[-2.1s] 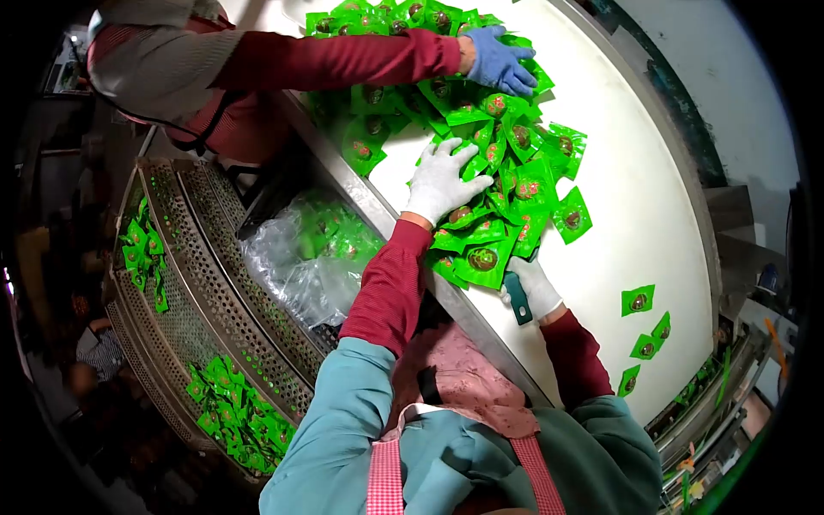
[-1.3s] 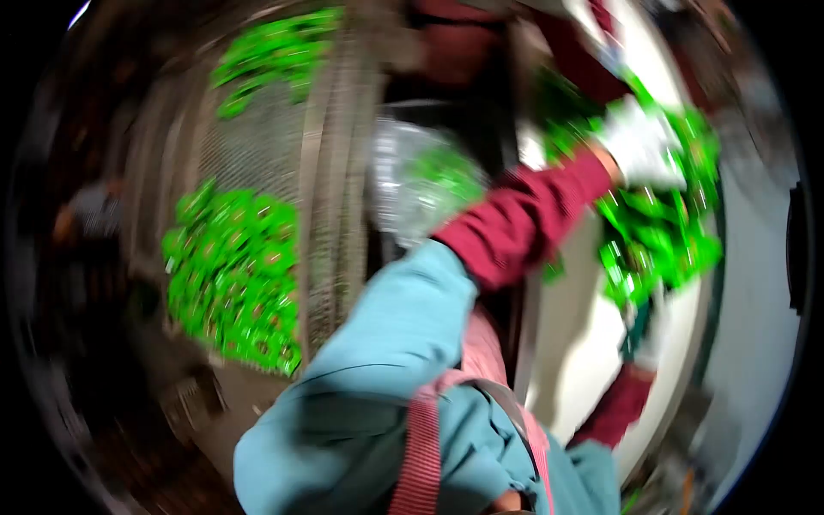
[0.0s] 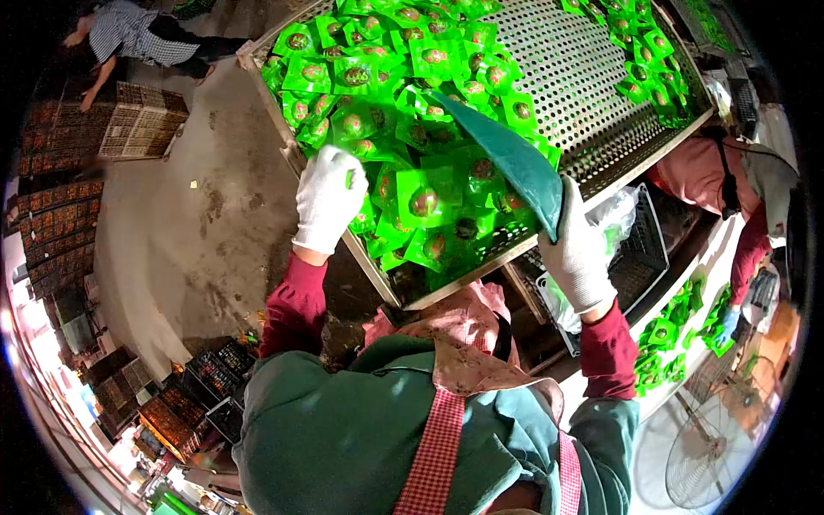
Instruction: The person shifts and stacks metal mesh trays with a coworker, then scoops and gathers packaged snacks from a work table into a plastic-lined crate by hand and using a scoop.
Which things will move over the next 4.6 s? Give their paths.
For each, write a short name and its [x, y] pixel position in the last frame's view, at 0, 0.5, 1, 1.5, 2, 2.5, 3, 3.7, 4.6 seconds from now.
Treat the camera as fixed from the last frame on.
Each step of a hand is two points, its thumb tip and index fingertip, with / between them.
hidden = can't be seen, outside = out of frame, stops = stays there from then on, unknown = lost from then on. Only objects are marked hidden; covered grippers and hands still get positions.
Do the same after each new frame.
dark green plastic scoop: [512, 161] [556, 197] [615, 228] [600, 317] [518, 468] [443, 468] [517, 438] [540, 457] [554, 454]
left hand: [359, 173]/[353, 173] [431, 269]/[429, 236] [431, 270]/[422, 233] [489, 243]/[513, 224] [538, 205]/[545, 190] [609, 368]/[615, 363] [595, 387]/[601, 379] [584, 391]/[597, 387] [584, 395]/[595, 388]
right hand: [547, 226]/[571, 177] [564, 272]/[596, 245] [597, 282]/[642, 270] [569, 358]/[603, 350] [492, 462]/[485, 470] [422, 456]/[419, 473] [485, 427]/[484, 446] [519, 451]/[519, 453] [534, 451]/[532, 439]

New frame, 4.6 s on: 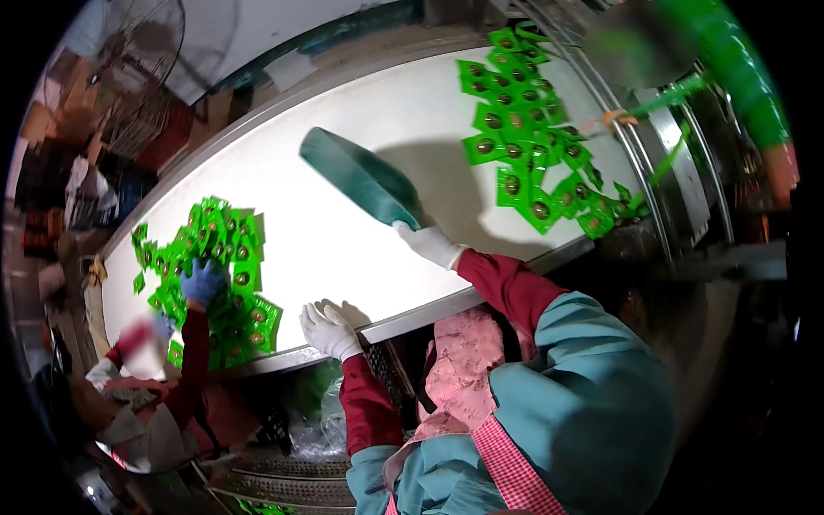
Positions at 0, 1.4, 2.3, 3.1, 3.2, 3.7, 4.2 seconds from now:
dark green plastic scoop: [363, 178] [615, 132] [608, 55] [490, 43] [482, 58] [541, 160] [645, 155]
left hand: [326, 306]/[308, 305] [467, 235]/[449, 236] [518, 209]/[497, 206] [511, 210]/[490, 208] [511, 212]/[488, 211] [505, 207]/[478, 211] [506, 186]/[475, 184]
right hand: [405, 220]/[404, 229] [634, 167]/[644, 146] [609, 86]/[616, 80] [523, 59]/[528, 67] [520, 73]/[518, 77] [581, 157]/[574, 128] [668, 144]/[661, 138]

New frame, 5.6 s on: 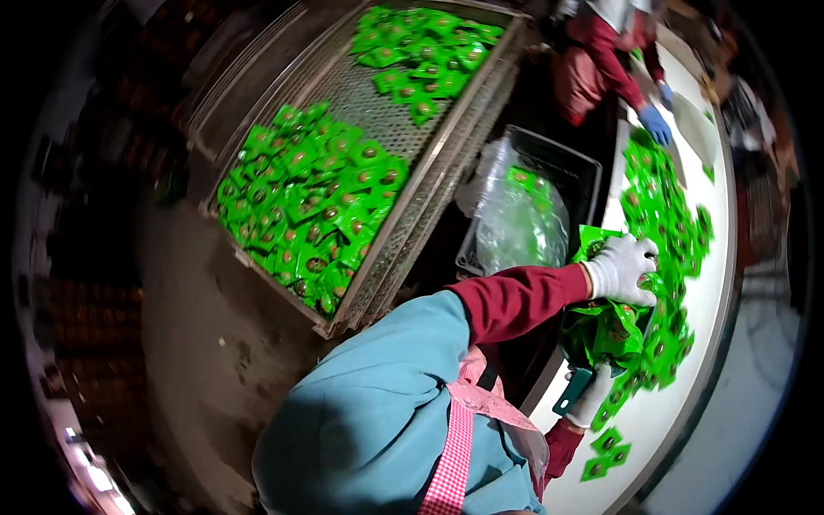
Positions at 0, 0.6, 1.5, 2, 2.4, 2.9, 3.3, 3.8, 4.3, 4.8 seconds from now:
dark green plastic scoop: [586, 354] [395, 145] [609, 291] [587, 507] [631, 360] [685, 400] [673, 303] [632, 350] [585, 416] [589, 355]
bunch of green snack packets: [610, 306] [371, 143] [374, 137] hidden hidden hidden hidden hidden hidden hidden
bunch of green snack packets: hidden hidden hidden hidden hidden [635, 299] [635, 299] [635, 299] [635, 299] [624, 331]
left hand: [647, 300]/[645, 267] [375, 123]/[368, 116] [447, 141]/[444, 125] [616, 262]/[620, 238] [622, 258]/[622, 240] [622, 261]/[624, 241] [623, 258]/[628, 240] [619, 268]/[632, 256] [644, 286]/[651, 259] [638, 309]/[646, 289]
right hand: [602, 357]/[600, 348] [409, 144]/[411, 141] [599, 349]/[588, 341] [563, 505]/outside [594, 392]/[621, 402] [663, 410]/[665, 420] [653, 346]/[678, 338] [607, 392]/[638, 395] [579, 449]/[564, 459] [596, 358]/[589, 358]

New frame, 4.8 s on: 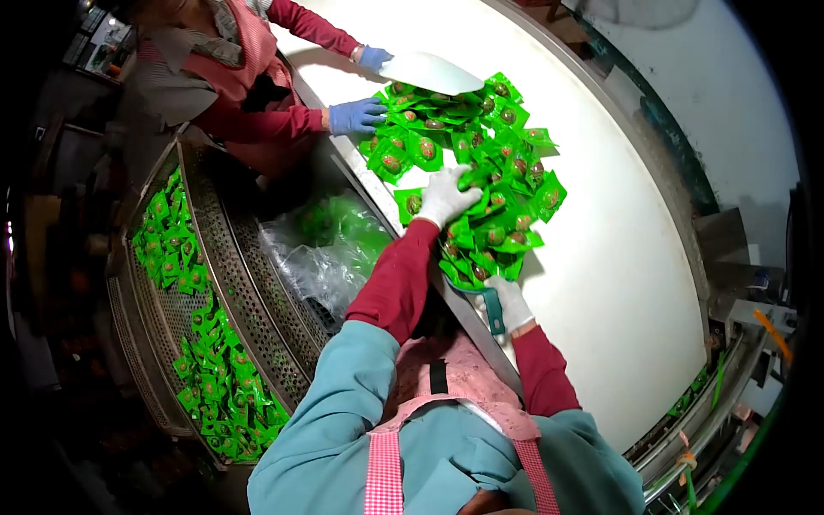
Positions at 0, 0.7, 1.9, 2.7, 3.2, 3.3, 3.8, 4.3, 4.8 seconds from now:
dark green plastic scoop: [482, 286] [436, 335] [184, 377] [323, 326] [316, 339] [315, 339] [301, 349] [317, 328] [333, 332]
bunch of green snack packets: [489, 225] [414, 250] [244, 385] [244, 385] hidden hidden hidden hidden hidden
left hand: [479, 194]/[466, 167] [367, 233]/[341, 198] [245, 454]/[232, 456] [239, 434]/[238, 434] [282, 436]/[282, 438] [284, 445]/[283, 446] [309, 435]/[291, 432] [265, 411]/[251, 404] [285, 400]/[268, 387]
right hand: [490, 280]/[486, 286] [445, 335]/[447, 342] [209, 378]/[182, 362] [380, 353]/[370, 322] [365, 368]/[365, 342] [363, 366]/[362, 341] [349, 372]/[338, 344] [369, 360]/[363, 333] [388, 358]/[391, 323]

